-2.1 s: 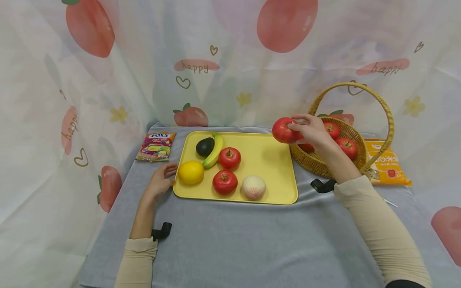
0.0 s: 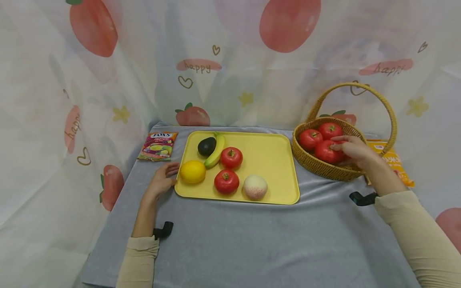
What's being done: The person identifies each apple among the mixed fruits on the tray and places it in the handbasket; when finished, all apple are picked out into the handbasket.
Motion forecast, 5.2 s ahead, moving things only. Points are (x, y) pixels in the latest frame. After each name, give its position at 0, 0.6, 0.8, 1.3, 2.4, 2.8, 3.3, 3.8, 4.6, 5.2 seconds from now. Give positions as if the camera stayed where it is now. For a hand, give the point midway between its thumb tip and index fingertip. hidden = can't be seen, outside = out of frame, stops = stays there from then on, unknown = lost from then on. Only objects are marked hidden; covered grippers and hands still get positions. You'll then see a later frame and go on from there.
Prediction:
right hand: (338, 143) (333, 148) (334, 144) (332, 136) (285, 137) (269, 139) (252, 142) (248, 144) (242, 149) (247, 147)

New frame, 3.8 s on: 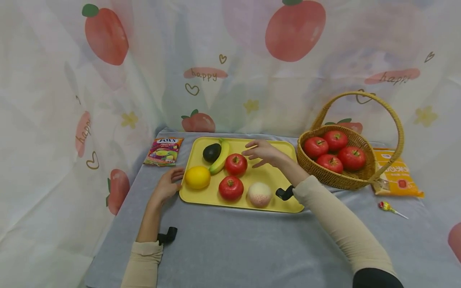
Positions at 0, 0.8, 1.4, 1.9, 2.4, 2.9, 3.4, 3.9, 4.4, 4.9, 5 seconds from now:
red apple: (236, 165) (235, 164) (240, 161) (246, 158) (254, 152) (265, 149) (276, 145) (288, 141) (303, 137) (314, 136) (316, 135)
right hand: (252, 150) (247, 155) (251, 153) (257, 149) (266, 143) (276, 140) (288, 137) (300, 133) (315, 130) (326, 129) (327, 129)

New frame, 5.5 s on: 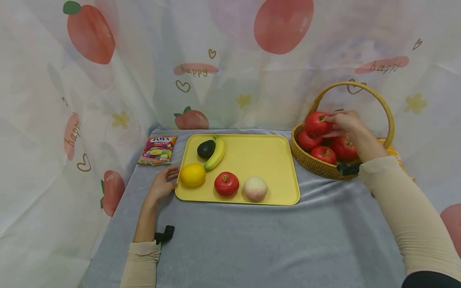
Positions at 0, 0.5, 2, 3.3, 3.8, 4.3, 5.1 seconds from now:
right hand: (330, 118) (333, 118) (273, 134) (229, 170) (228, 176) (226, 178) (235, 169)

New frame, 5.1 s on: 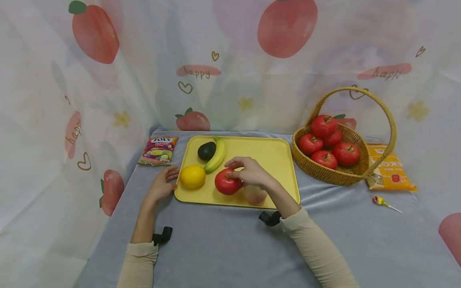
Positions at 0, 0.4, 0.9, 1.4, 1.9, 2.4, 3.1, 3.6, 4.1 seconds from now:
red apple: (228, 182) (240, 172) (255, 164) (275, 155) (292, 147) (307, 140) (330, 139) (337, 142) (338, 142)
right hand: (235, 171) (248, 162) (264, 154) (284, 145) (304, 136) (320, 128) (343, 128) (350, 132) (352, 132)

